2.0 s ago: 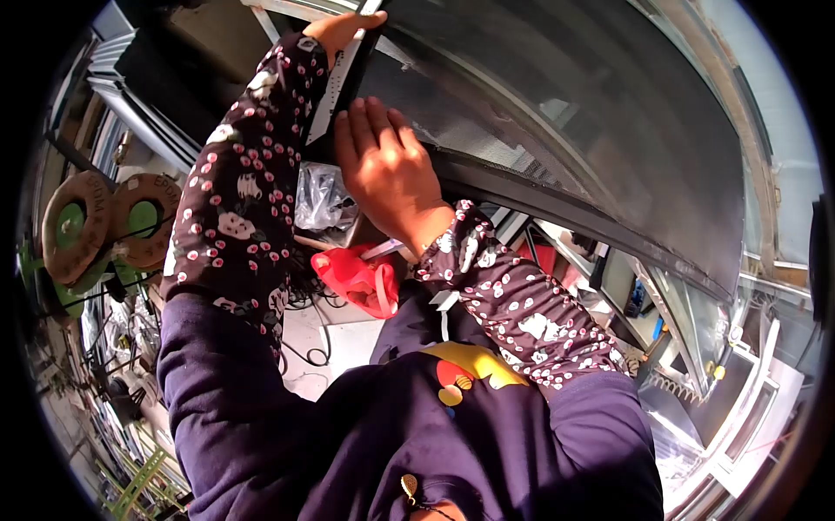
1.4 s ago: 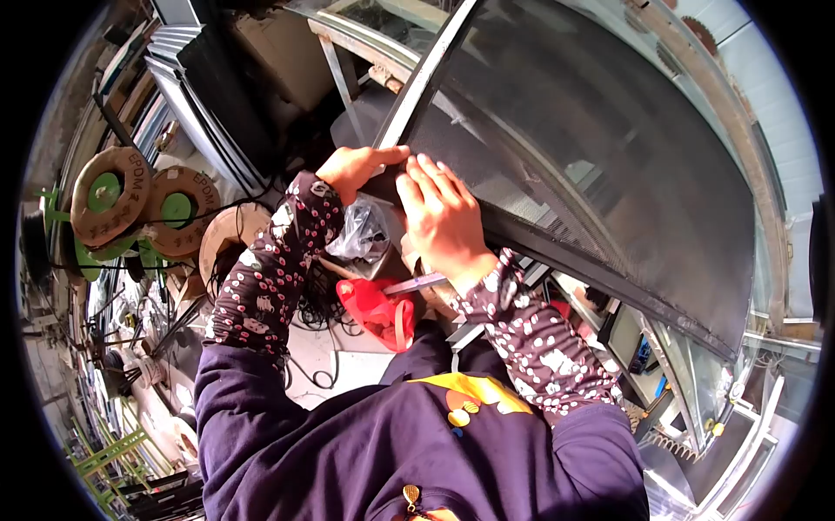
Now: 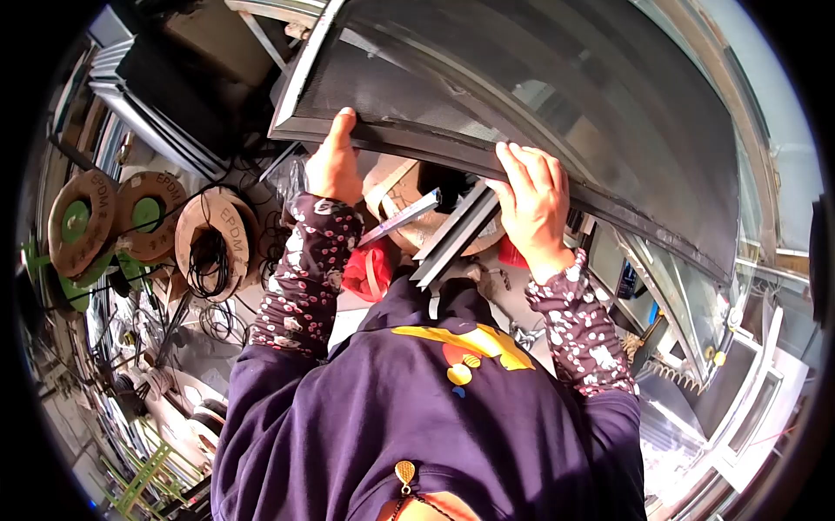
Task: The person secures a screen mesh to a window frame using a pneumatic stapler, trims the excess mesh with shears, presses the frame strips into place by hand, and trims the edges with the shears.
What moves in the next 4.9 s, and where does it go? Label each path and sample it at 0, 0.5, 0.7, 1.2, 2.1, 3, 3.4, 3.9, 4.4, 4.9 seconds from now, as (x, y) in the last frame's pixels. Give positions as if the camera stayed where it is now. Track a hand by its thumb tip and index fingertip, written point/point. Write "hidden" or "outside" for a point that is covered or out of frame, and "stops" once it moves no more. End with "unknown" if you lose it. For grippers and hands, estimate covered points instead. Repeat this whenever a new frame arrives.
black-framed mesh window screen: (528, 85) (565, 108) (571, 109) (567, 120) (626, 144) (613, 107) (598, 120) (584, 142) stops
left hand: (354, 134)/(347, 110) (492, 142)/(492, 144) (482, 169)/(485, 135) (530, 153)/(524, 165) (357, 98)/(363, 97) (550, 181)/(548, 180) (484, 160)/(465, 156) (486, 173)/(480, 157) (481, 191)/(484, 161) (494, 200)/(494, 170)
right hand: (496, 178)/(503, 145) (501, 178)/(507, 147) (518, 183)/(526, 150) (556, 198)/(568, 170) (646, 276)/(668, 262) (569, 231)/(589, 184) (562, 225)/(570, 196) (563, 224)/(573, 201) (525, 214)/(523, 179) (538, 215)/(531, 184)

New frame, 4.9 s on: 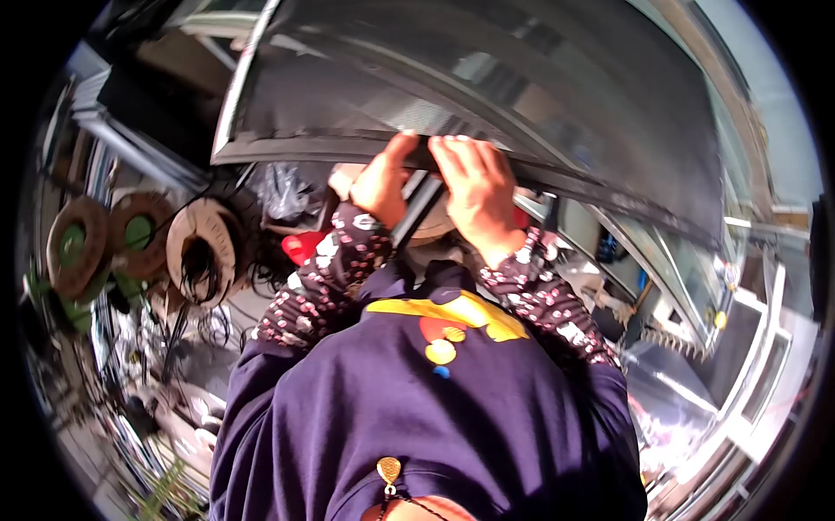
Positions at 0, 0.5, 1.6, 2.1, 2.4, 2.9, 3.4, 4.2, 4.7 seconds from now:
black-framed mesh window screen: (496, 85) (500, 54) (530, 67) (531, 63) (527, 62) (521, 67) (521, 60) (518, 70) (521, 83)
left hand: (415, 161)/(414, 134) (197, 132)/(197, 132) (343, 47)/(347, 65) (344, 32)/(339, 51) (344, 40)/(337, 58) (344, 43)/(342, 57) (349, 39)/(358, 52) (319, 83)/(351, 108) (344, 90)/(358, 104)
right hand: (455, 167)/(438, 136) (452, 172)/(447, 139) (556, 187)/(550, 154) (550, 186)/(546, 154) (549, 185)/(547, 153) (513, 183)/(532, 144) (368, 164)/(361, 122) (353, 157)/(338, 136) (354, 165)/(341, 143)

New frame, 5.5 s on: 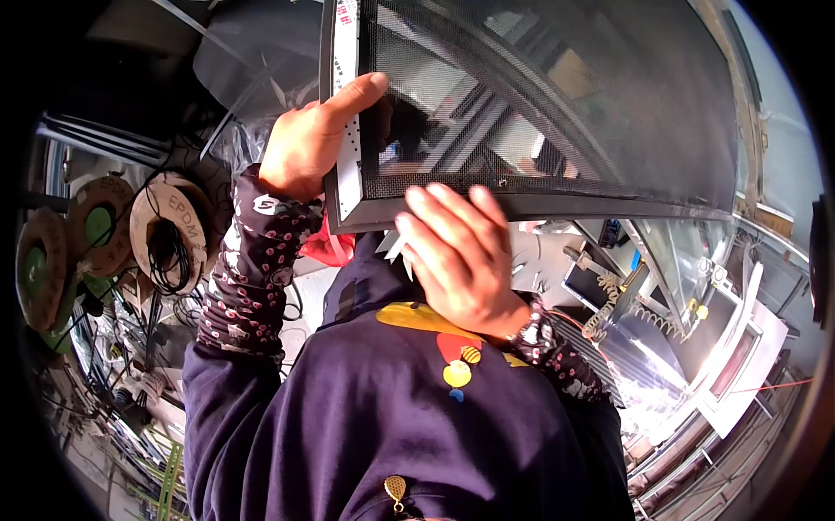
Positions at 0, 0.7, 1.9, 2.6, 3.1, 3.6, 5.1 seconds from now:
black-framed mesh window screen: (555, 85) (563, 106) (643, 113) (643, 113) (643, 113) (643, 113) (569, 49)
metal shears with blue and black handles: hidden hidden hidden (637, 292) (576, 281) (711, 294) (583, 185)
left hand: (365, 93)/(380, 86) (363, 64)/(372, 67) (118, 138)/(140, 140) (490, 292)/(492, 289) (534, 325)/(535, 321) (541, 334)/(538, 301) (456, 202)/(459, 149)
right hand: (419, 241)/(410, 214) outside (603, 235)/(604, 238) (629, 295)/(637, 284) (602, 360)/(600, 340) (621, 371)/(645, 262) (658, 258)/(608, 187)

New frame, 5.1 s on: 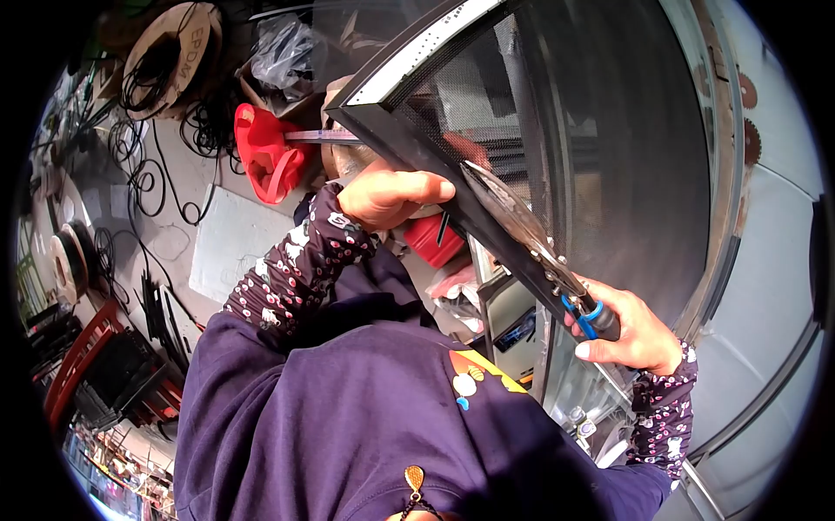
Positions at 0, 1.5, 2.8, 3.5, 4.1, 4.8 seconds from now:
metal shears with blue and black handles: (545, 257) (532, 238) (535, 237) (540, 240) (533, 223) (512, 202)
left hand: (442, 186)/(472, 154) (425, 163)/(452, 135) (423, 169)/(438, 164) (424, 170)/(448, 154) (420, 173)/(453, 146) (425, 175)/(459, 139)
right hand: (578, 353)/(564, 273) (561, 337)/(550, 258) (571, 337)/(561, 251) (581, 338)/(560, 261) (573, 324)/(559, 244) (561, 318)/(543, 231)

